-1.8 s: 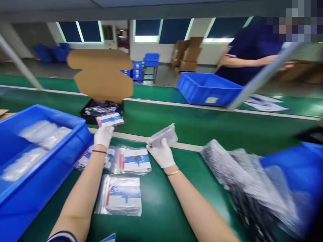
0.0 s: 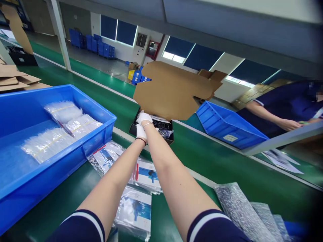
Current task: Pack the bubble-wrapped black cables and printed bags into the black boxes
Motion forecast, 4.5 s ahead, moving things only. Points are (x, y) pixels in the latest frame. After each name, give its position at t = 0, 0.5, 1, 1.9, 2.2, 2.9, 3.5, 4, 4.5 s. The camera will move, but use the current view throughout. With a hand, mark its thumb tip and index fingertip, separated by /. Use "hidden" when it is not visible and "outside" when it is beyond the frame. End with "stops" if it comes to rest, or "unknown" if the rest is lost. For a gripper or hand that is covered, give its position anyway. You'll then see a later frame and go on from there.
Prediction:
printed plastic bag: (148, 175) (148, 175) (150, 179) (195, 155) (175, 176) (170, 171) (168, 160) hidden hidden
bubble-wrapped black cable: (236, 205) (236, 205) (236, 205) (228, 205) (183, 161) (176, 152) (162, 135) (155, 176) (165, 158)

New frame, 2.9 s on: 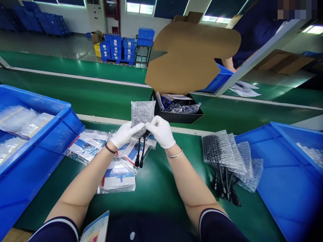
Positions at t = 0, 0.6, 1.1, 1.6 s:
printed plastic bag: (139, 135) (134, 126) hidden hidden
bubble-wrapped black cable: (142, 117) (123, 106) (128, 144) (132, 126)
left hand: (145, 124)/(146, 123) (129, 113)/(135, 114) unknown
right hand: (146, 124)/(153, 128) (162, 112)/(151, 111) (151, 115)/(149, 116) (137, 132)/(138, 119)

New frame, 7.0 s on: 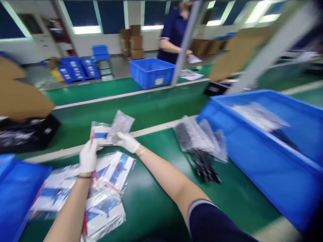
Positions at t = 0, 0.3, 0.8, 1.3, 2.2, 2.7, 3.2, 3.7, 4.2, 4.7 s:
printed plastic bag: (102, 134) (60, 145) (16, 124) (19, 132) stops
bubble-wrapped black cable: (121, 126) (129, 124) (128, 123) (126, 125) (130, 121) (111, 119) (94, 117) stops
black box with brown lid: (25, 133) (25, 133) (25, 133) (49, 130) (80, 129) (91, 125) (98, 122) (110, 120) stops
printed plastic bag: hidden (120, 170) (120, 170) (120, 170) (120, 170) (120, 170) (120, 170) (131, 153) (111, 141) (109, 153)
bubble-wrapped black cable: hidden hidden hidden hidden (174, 139) (174, 139) (174, 139) (174, 139) (183, 135) (109, 147)
left hand: (93, 142)/(94, 142) (82, 141)/(85, 140) (31, 119)/(36, 118) (59, 131)/(62, 132) (72, 125)/(59, 129) (88, 136)/(77, 133) (88, 129)/(87, 125) (108, 137)/(108, 133) (104, 146)/(110, 141) (109, 147)/(119, 145)

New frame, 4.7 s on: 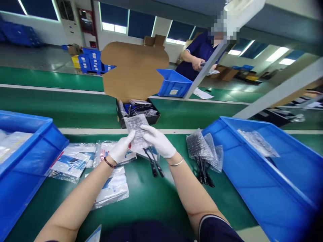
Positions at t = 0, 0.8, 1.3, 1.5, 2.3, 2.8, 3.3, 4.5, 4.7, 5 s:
printed plastic bag: (132, 138) (127, 142) (128, 142) (127, 142) (126, 115) (127, 129) (128, 141) (130, 127) stops
bubble-wrapped black cable: (138, 131) (129, 128) (129, 128) (129, 128) (103, 117) (127, 151) (133, 128) (142, 127) stops
left hand: (135, 132)/(140, 134) (131, 132)/(133, 132) (131, 132)/(132, 133) (130, 132)/(132, 134) (115, 126)/(121, 124) unknown
right hand: (146, 137)/(142, 126) (133, 133)/(137, 135) (133, 134)/(136, 135) (133, 134)/(136, 135) (154, 122)/(134, 125) (139, 130)/(137, 123) (131, 138)/(129, 127) (139, 128)/(135, 126) stops

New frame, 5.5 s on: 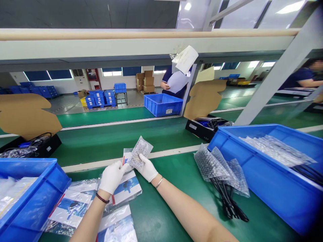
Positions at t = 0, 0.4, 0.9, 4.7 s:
printed plastic bag: (128, 159) (135, 154) (136, 152) (112, 132)
bubble-wrapped black cable: (140, 153) (144, 150) (144, 150) (97, 136)
black box with brown lid: (33, 147) (33, 147) (33, 147) (90, 140)
left hand: (126, 164)/(119, 172) (131, 165)/(128, 171) (131, 164)/(125, 170) (77, 120)/(81, 118)
right hand: (138, 154)/(135, 153) (142, 153)/(139, 151) (143, 151)/(139, 151) (97, 144)/(97, 138)

